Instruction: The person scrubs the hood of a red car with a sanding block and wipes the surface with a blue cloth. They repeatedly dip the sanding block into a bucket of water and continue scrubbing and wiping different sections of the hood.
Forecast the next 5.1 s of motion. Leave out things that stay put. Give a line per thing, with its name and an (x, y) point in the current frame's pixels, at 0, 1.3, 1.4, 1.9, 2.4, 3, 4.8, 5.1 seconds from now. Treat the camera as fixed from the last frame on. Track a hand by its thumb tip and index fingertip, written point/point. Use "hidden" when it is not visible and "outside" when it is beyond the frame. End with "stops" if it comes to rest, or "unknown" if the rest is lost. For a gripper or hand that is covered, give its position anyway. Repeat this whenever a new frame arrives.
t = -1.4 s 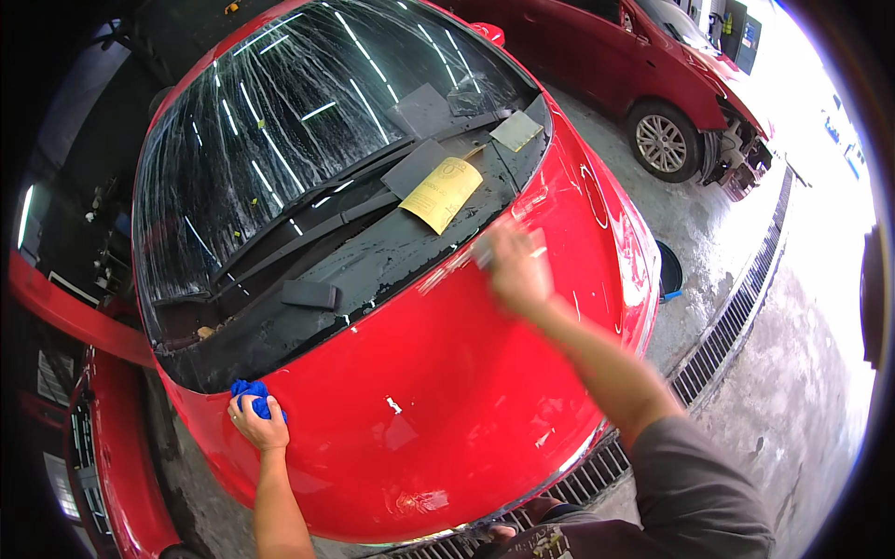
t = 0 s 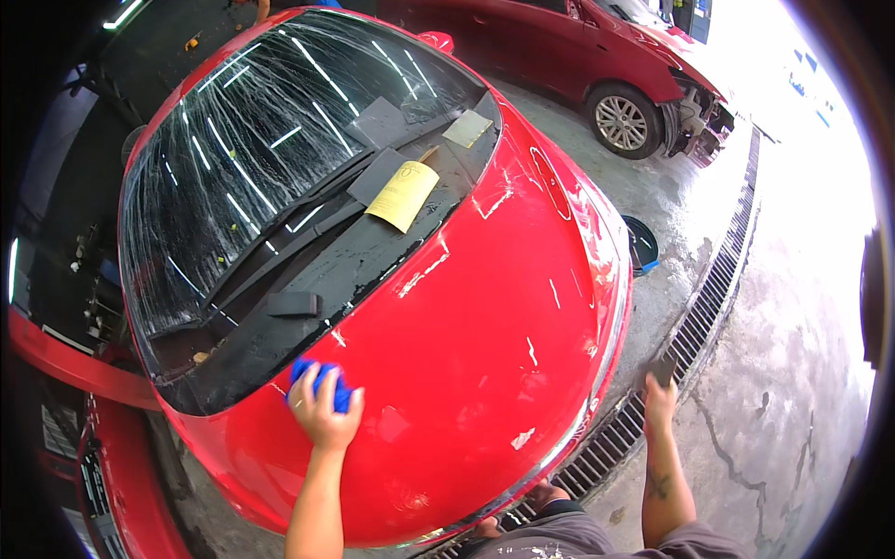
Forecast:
blue microfiber cloth: (320, 386) (392, 388) (380, 405) hidden hidden (338, 428) (644, 233) (590, 172)
small gray sanding pad: (661, 370) hidden hidden (569, 441) (578, 434) (702, 413) (675, 248) (691, 262)
left hand: (353, 389)/(330, 370) (407, 388)/(394, 382) (390, 404)/(378, 397) unknown
right hand: (648, 371)/(649, 366) (598, 541)/(600, 541) (604, 518)/(607, 518) (557, 450)/(551, 442) (569, 447)/(567, 445) (710, 404)/(713, 403) (667, 252)/(664, 250) (719, 290)/(719, 287)

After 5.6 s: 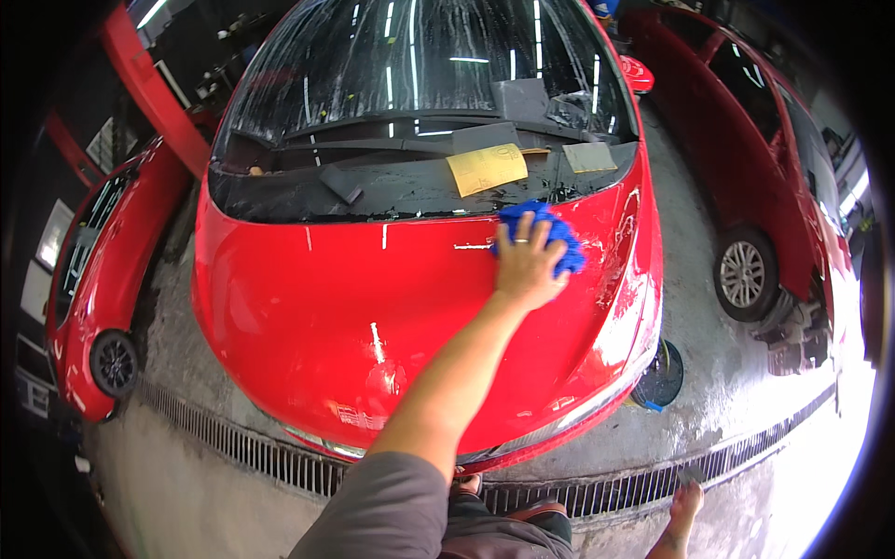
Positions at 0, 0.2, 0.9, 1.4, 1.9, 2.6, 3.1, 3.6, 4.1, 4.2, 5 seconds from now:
blue microfiber cloth: (540, 239) (426, 244) (491, 252) (378, 221) (378, 218) (385, 218) (384, 219) (385, 215) (378, 219) (373, 217) (363, 220)
small gray sanding pad: (688, 478) (663, 488) (574, 466) (555, 242) (464, 251) (551, 229) (496, 234) (440, 242) (532, 227) (460, 247) (542, 234)
left hand: (566, 272)/(559, 245) (450, 269)/(437, 247) (505, 295)/(512, 263) (382, 256)/(389, 233) (387, 248)/(388, 229) (390, 249)/(391, 227) (390, 249)/(390, 227) (389, 245)/(391, 225) (384, 248)/(387, 226) (377, 247)/(379, 225) (372, 248)/(371, 223)
right hand: (694, 483)/(695, 484) (664, 494)/(668, 490) (576, 468)/(575, 455) (551, 253)/(567, 224) (466, 266)/(488, 235) (534, 236)/(564, 221) (490, 249)/(518, 226) (452, 256)/(476, 228) (532, 238)/(558, 221) (478, 260)/(499, 227) (554, 237)/(577, 217)

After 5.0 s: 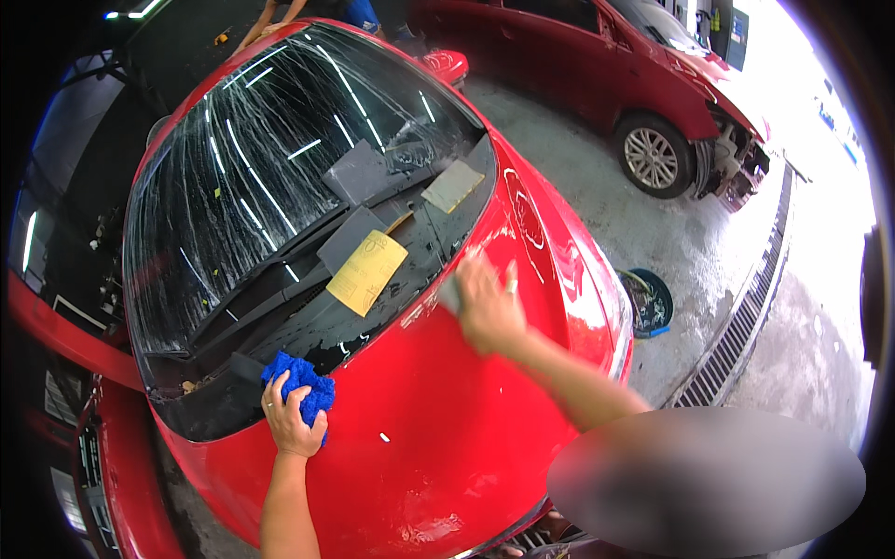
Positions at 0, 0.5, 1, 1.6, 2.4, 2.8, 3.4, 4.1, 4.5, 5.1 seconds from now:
blue microfiber cloth: (298, 391) (296, 392) (300, 384) (302, 385) (300, 387) (298, 390) (302, 386) (274, 417) (229, 433) (228, 432)
small gray sanding pad: (456, 291) (478, 280) (514, 196) (515, 177) (520, 175) (506, 138) (517, 230) (435, 330) (303, 435) (298, 431)
left hand: (323, 410)/(306, 389) (321, 414)/(304, 393) (324, 411)/(307, 389) (325, 412)/(308, 389) (324, 411)/(308, 388) (324, 414)/(306, 393) (324, 408)/(309, 385) (296, 439)/(285, 427) (252, 444)/(239, 434) (251, 443)/(238, 433)
right hand: (468, 286)/(477, 250) (490, 281)/(487, 242) (525, 214)/(513, 179) (527, 195)/(513, 164) (533, 187)/(516, 155) (504, 149)/(503, 127) (514, 244)/(504, 215) (429, 345)/(431, 309) (326, 434)/(310, 401) (320, 435)/(303, 402)

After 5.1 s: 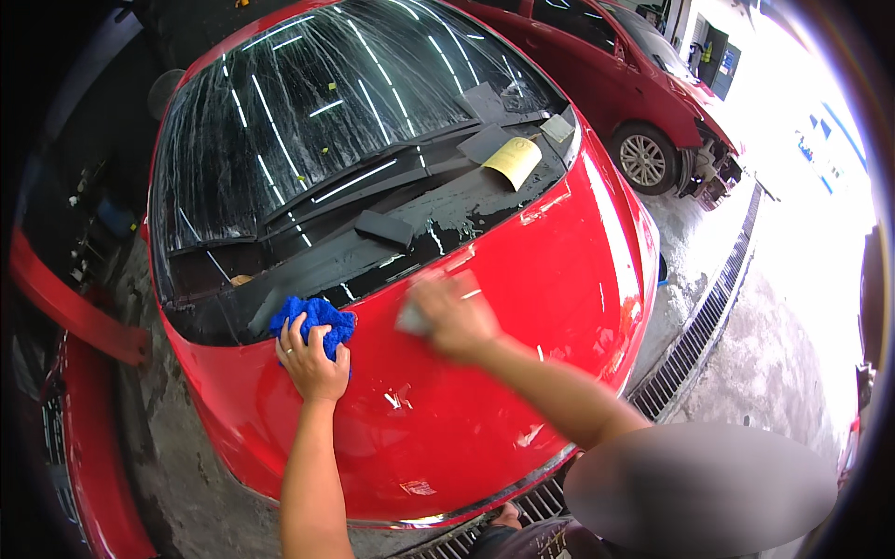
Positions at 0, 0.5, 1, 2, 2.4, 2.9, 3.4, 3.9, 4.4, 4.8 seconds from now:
blue microfiber cloth: (313, 327) (319, 325) (326, 327) (372, 312) (380, 310) (381, 310) (570, 203) (475, 277) (299, 355) (257, 423)
small gray sanding pad: (417, 317) (420, 321) (484, 270) (533, 239) (581, 171) (627, 270) (689, 323) (644, 268) (467, 273) (456, 288)
left hand: (341, 342)/(331, 326) (339, 343)/(329, 326) (352, 329)/(335, 319) (395, 324)/(377, 309) (401, 321)/(382, 307) (410, 312)/(383, 289) (603, 220)/(593, 208) (512, 286)/(503, 275) (331, 347)/(317, 355) (281, 409)/(258, 409)
right hand: (446, 317)/(432, 280) (440, 324)/(427, 285) (510, 268)/(509, 235) (552, 237)/(547, 205) (583, 177)/(588, 160) (632, 270)/(625, 261) (697, 319)/(693, 320) (651, 282)/(650, 269) (470, 282)/(448, 269) (480, 303)/(446, 301)

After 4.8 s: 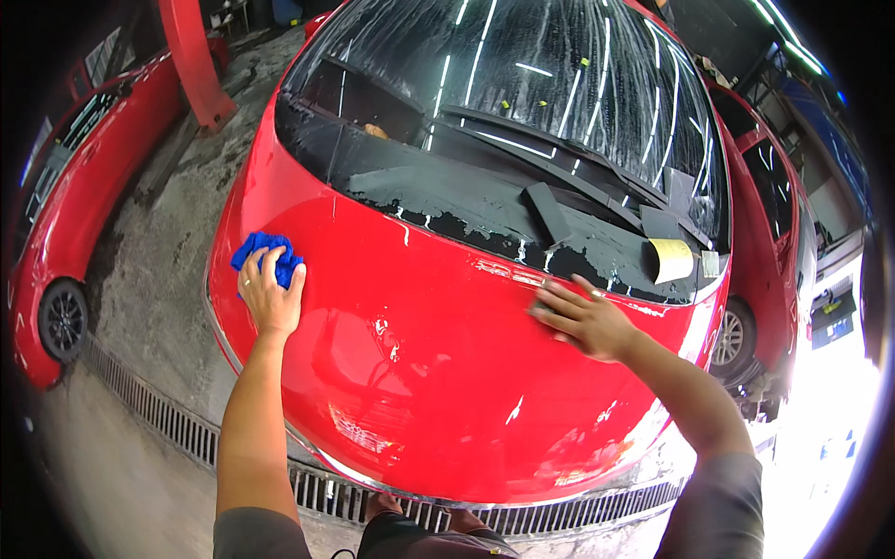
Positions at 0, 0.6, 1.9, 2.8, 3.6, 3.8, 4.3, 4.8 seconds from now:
blue microfiber cloth: (267, 261) (264, 263) (274, 265) (278, 263) (274, 267) (275, 266) (261, 258) (577, 310)
small gray sanding pad: (547, 307) (453, 277) (438, 268) (332, 208) (462, 277) (338, 225) (631, 419) outside
left hand: (300, 268)/(280, 250) (298, 267)/(278, 250) (307, 283)/(290, 258) (313, 284)/(298, 259) (304, 288)/(290, 266) (302, 289)/(290, 265) (295, 259)/(275, 226) (585, 352)/(586, 325)
right hand: (553, 338)/(530, 310) (464, 310)/(442, 278) (435, 299)/(414, 266) (341, 236)/(331, 212) (456, 310)/(437, 280) (343, 265)/(333, 236) (627, 443)/(628, 421) outside

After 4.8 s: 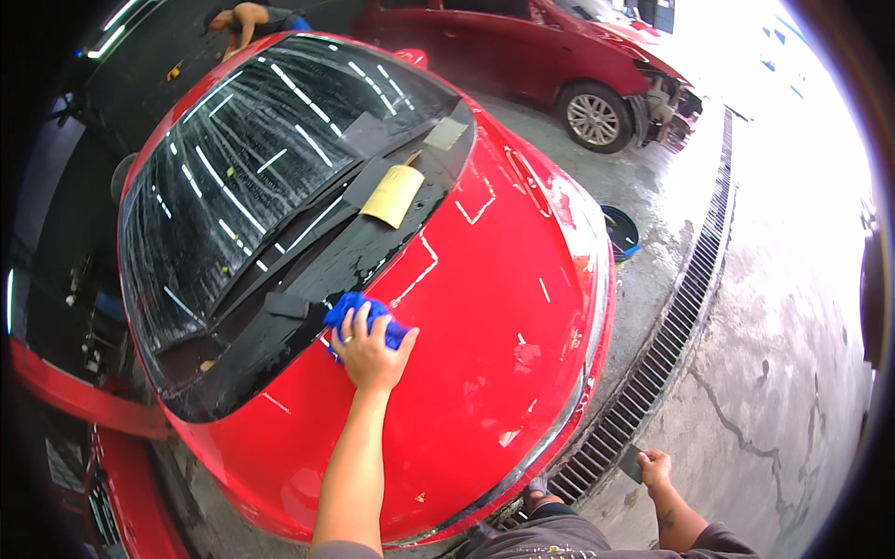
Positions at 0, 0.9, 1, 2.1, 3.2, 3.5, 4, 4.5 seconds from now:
blue microfiber cloth: (364, 324) (247, 434) (238, 435) (186, 404) (186, 405) (186, 405) (187, 405) (182, 411)
small gray sanding pad: (635, 463) (483, 535) (479, 534) (247, 427) (239, 428) (221, 438) (257, 420) (359, 322)
left hand: (408, 332)/(383, 321) (272, 442)/(260, 436) (264, 443)/(252, 438) (202, 417)/(194, 412) (200, 419)/(193, 412) (201, 419)/(193, 413) (201, 419)/(193, 412) (197, 428)/(188, 417)
right hand: (640, 456)/(639, 456) (480, 536)/(486, 522) (476, 539)/(483, 524) (252, 438)/(249, 415) (243, 437)/(244, 418) (227, 449)/(224, 427) (252, 424)/(261, 407) (344, 327)/(370, 307)

